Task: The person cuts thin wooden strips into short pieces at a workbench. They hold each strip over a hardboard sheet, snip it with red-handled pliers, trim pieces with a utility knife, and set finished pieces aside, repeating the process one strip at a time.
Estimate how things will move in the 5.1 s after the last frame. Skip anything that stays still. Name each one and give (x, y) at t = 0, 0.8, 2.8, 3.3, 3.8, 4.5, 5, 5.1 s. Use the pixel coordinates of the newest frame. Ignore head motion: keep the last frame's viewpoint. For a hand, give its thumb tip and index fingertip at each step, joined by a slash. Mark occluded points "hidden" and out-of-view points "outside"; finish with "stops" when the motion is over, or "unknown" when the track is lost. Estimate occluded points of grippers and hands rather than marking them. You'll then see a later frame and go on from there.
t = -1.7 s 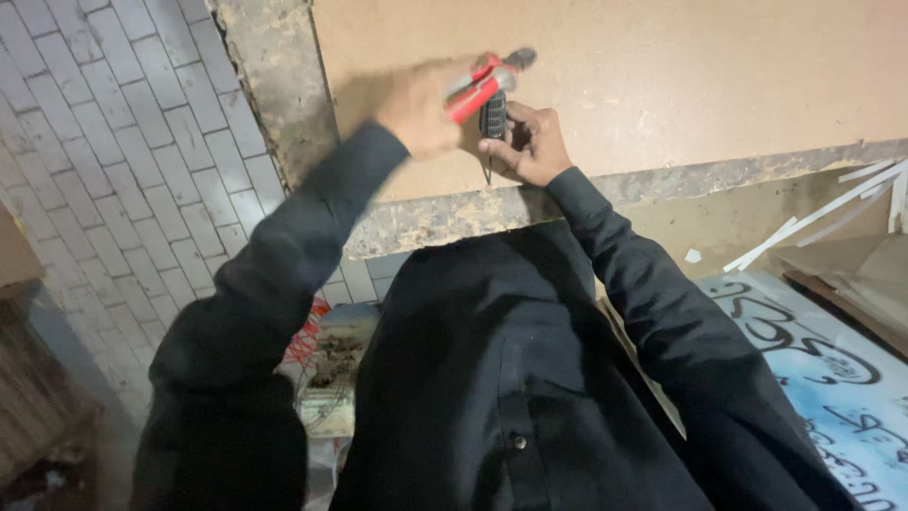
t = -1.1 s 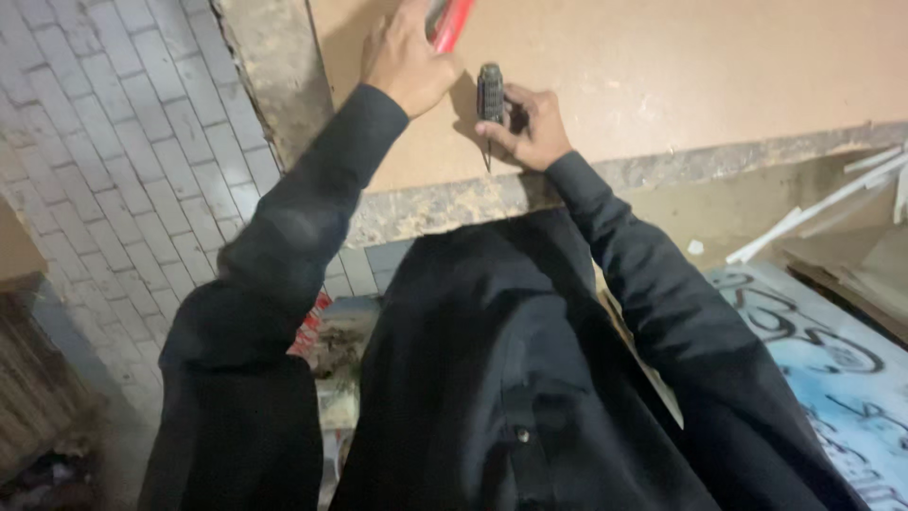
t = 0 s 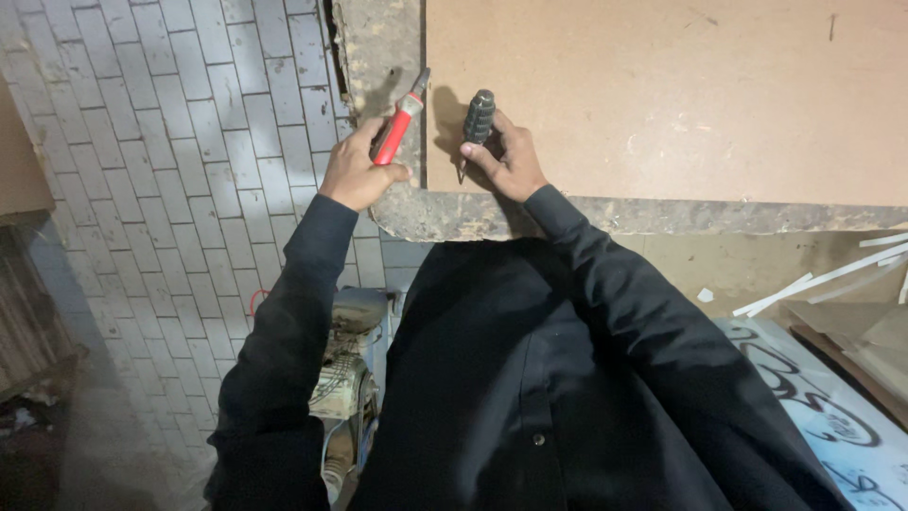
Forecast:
red-handled pliers: (402, 122) (404, 117) (419, 77) (447, 106) (440, 115) (349, 36) (409, 91) (402, 77)
black-handled screwdriver: (478, 121) (464, 130) (459, 133) (455, 139) stops
left hand: (405, 173)/(387, 117) (405, 162)/(387, 103) (397, 91)/(399, 78) (416, 98)/(420, 81) (395, 57)/(388, 56) (382, 77)/(379, 55) (375, 130)/(388, 53) (372, 125)/(376, 45)
right hand: (467, 147)/(472, 132) (456, 157)/(460, 130) (454, 161)/(462, 132) (455, 161)/(467, 139) (447, 172)/(462, 154) (448, 164)/(466, 148) stops

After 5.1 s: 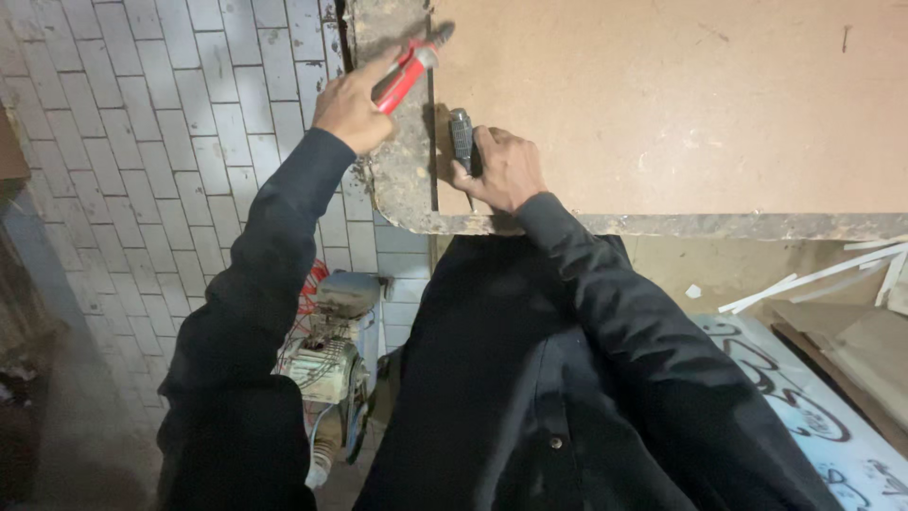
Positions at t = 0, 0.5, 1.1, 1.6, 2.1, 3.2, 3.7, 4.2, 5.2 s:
red-handled pliers: (411, 68) (348, 31) outside (433, 79) (420, 65) (423, 119) (347, 38) (421, 153) (449, 197)
black-handled screwdriver: (461, 141) (466, 144) (473, 149) (482, 125) (472, 145) (466, 166) (467, 164) (632, 145) (694, 215)
large hardboard sheet: (681, 102) (681, 102) (681, 102) (681, 102) (681, 102) (681, 102) (681, 102) (681, 102) (810, 83)
thin wooden strip: hidden hidden hidden hidden hidden (540, 229) (540, 229) (540, 229) (760, 196)
left hand: (378, 117)/(385, 33) (366, 56)/(348, 11) (388, 35)/outside (410, 62)/(419, 47) (388, 101)/(393, 58) (405, 133)/(412, 107) (386, 126)/(347, 72) (437, 208)/(407, 161) (437, 228)/(454, 188)
right hand: (456, 166)/(479, 148) (458, 163)/(481, 150) (465, 170)/(488, 153) (466, 154)/(490, 131) (461, 160)/(484, 139) (459, 178)/(479, 157) (458, 182)/(469, 149) (622, 170)/(642, 120) (670, 199)/(679, 201)

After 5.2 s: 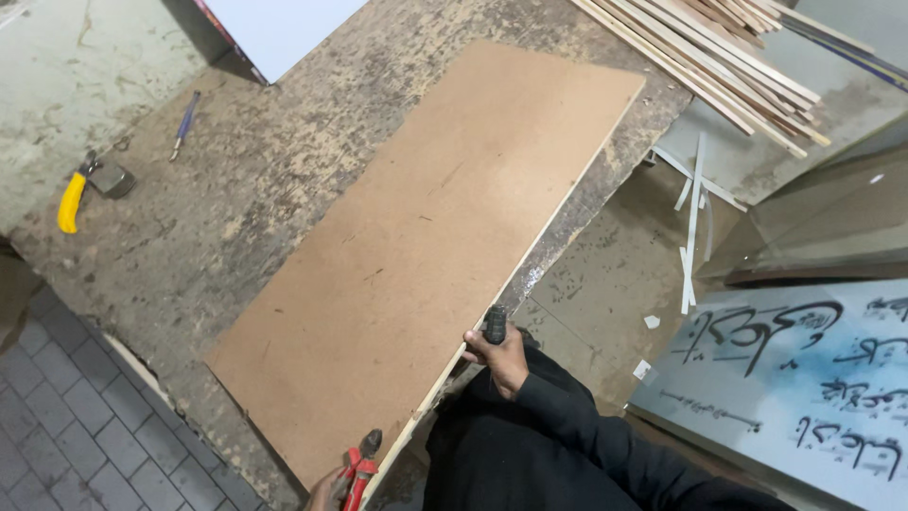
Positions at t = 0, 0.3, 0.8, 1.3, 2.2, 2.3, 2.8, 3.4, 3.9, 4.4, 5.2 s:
red-handled pliers: (360, 468) (357, 473) (350, 469) (351, 469) (438, 359) (440, 356) (437, 363) (401, 358) (443, 341) (493, 342) (482, 329)
black-handled screwdriver: (494, 326) (496, 333) (491, 336) (489, 339) (490, 265) (487, 267) (446, 307) (448, 316) (455, 314) (486, 279) (493, 283)
large hardboard sheet: (423, 255) (421, 257) (413, 245) (415, 246) (450, 233) stops
thin wooden strip: (504, 288) (506, 294) (468, 346) (449, 366) (443, 346) stops
left hand: (372, 499)/(358, 459) (365, 503)/(337, 460) (356, 508)/(330, 470) (357, 506)/(332, 469) (456, 393)/(434, 378) (461, 386)/(441, 374) (461, 383)/(435, 374) (448, 374)/(397, 358) (484, 367)/(439, 346) (504, 385)/(487, 360) (471, 351)/(465, 341)
right hand: (470, 334)/(480, 328) (473, 339)/(476, 336) (470, 342)/(476, 342) (468, 344)/(474, 344) (485, 279)/(482, 258) (484, 279)/(480, 262) (459, 316)/(430, 302) (464, 323)/(435, 319) (474, 325)/(443, 320) (499, 301)/(477, 272) (504, 310)/(483, 278)

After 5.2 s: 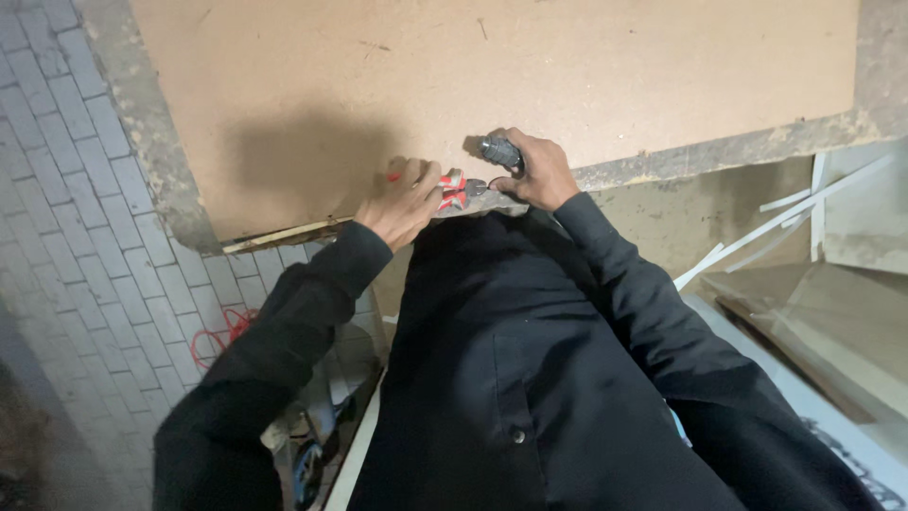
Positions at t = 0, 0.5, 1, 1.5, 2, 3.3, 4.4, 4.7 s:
red-handled pliers: (454, 192) (451, 199) (454, 200) (458, 196) (457, 196) (428, 242) (619, 117) (599, 127)
black-handled screwdriver: (502, 153) (509, 156) (510, 156) (510, 156) (514, 156) (547, 124) (541, 156) (539, 165)
left hand: (426, 204)/(428, 190) (416, 228)/(427, 212) (428, 214)/(424, 200) (426, 208)/(425, 194) (427, 210)/(425, 197) (412, 280)/(436, 258) (534, 159)/(577, 104) (578, 140)/(601, 108)
right hand: (491, 190)/(496, 139) (493, 192)/(499, 140) (494, 193)/(500, 144) (493, 192)/(500, 141) (496, 191)/(504, 144) (537, 138)/(542, 106) (513, 159)/(526, 149) (514, 161)/(530, 150)

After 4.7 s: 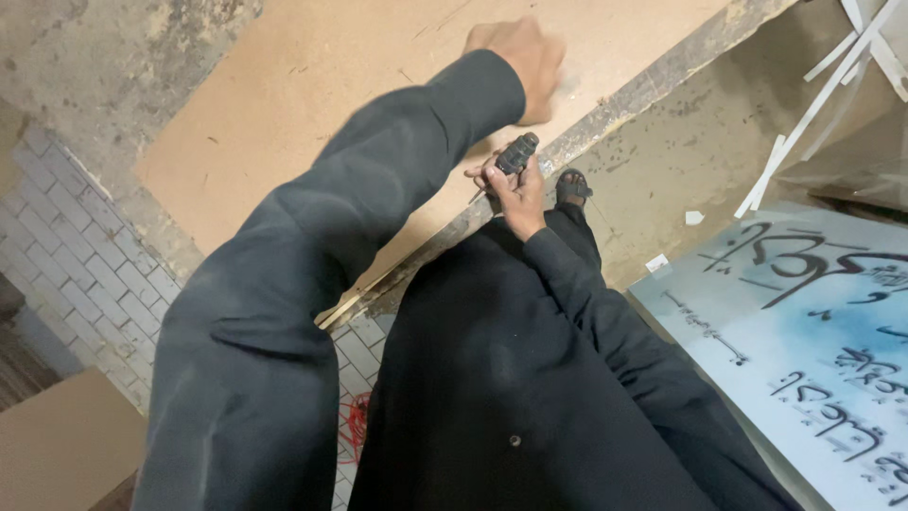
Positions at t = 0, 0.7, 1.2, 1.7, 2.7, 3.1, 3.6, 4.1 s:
red-handled pliers: (544, 97) (524, 133) (412, 212) (449, 215) (449, 215) (459, 222) (514, 237) (596, 168)
black-handled screwdriver: (514, 158) (517, 160) (524, 140) (524, 139) (521, 138) (519, 139) (566, 199) (720, 112)
left hand: (535, 117)/(544, 79) (493, 185)/(506, 123) (408, 234)/(413, 203) (438, 236)/(435, 222) (443, 254)/(450, 250) (444, 257)/(445, 244) (492, 265)/(504, 238) (568, 220)/(580, 183)
right hand: (489, 165)/(499, 148) (494, 164)/(507, 152) (503, 144)/(517, 138) (504, 149)/(516, 135) (503, 148)/(515, 135) (502, 150)/(513, 136) (542, 222)/(546, 204) (696, 133)/(699, 110)

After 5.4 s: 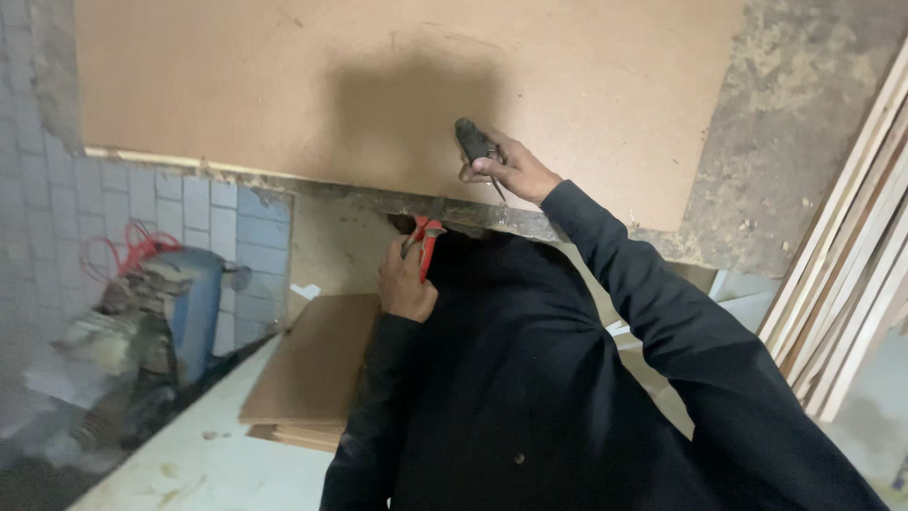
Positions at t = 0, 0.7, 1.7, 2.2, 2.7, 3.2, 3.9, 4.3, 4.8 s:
red-handled pliers: (424, 238) (406, 207) (411, 211) (426, 251) (431, 231) (419, 198) (491, 220) (506, 223) (508, 224)
black-handled screwdriver: (475, 146) (461, 170) (459, 179) (463, 163) (464, 157) (459, 164) (489, 113) (523, 152) (522, 152)
left hand: (422, 280)/(421, 242) (413, 256)/(404, 215) (441, 259)/(435, 216) (453, 284)/(428, 240) (452, 261)/(436, 225) (448, 221)/(441, 197) (493, 249)/(481, 225) (515, 272)/(505, 242) (518, 276)/(506, 245)
right hand: (475, 164)/(464, 134) (471, 192)/(448, 166) (478, 193)/(450, 172) (478, 180)/(448, 161) (478, 170)/(454, 157) (479, 177)/(450, 165) (493, 141)/(473, 116) (522, 193)/(515, 147) (523, 195)/(514, 148)

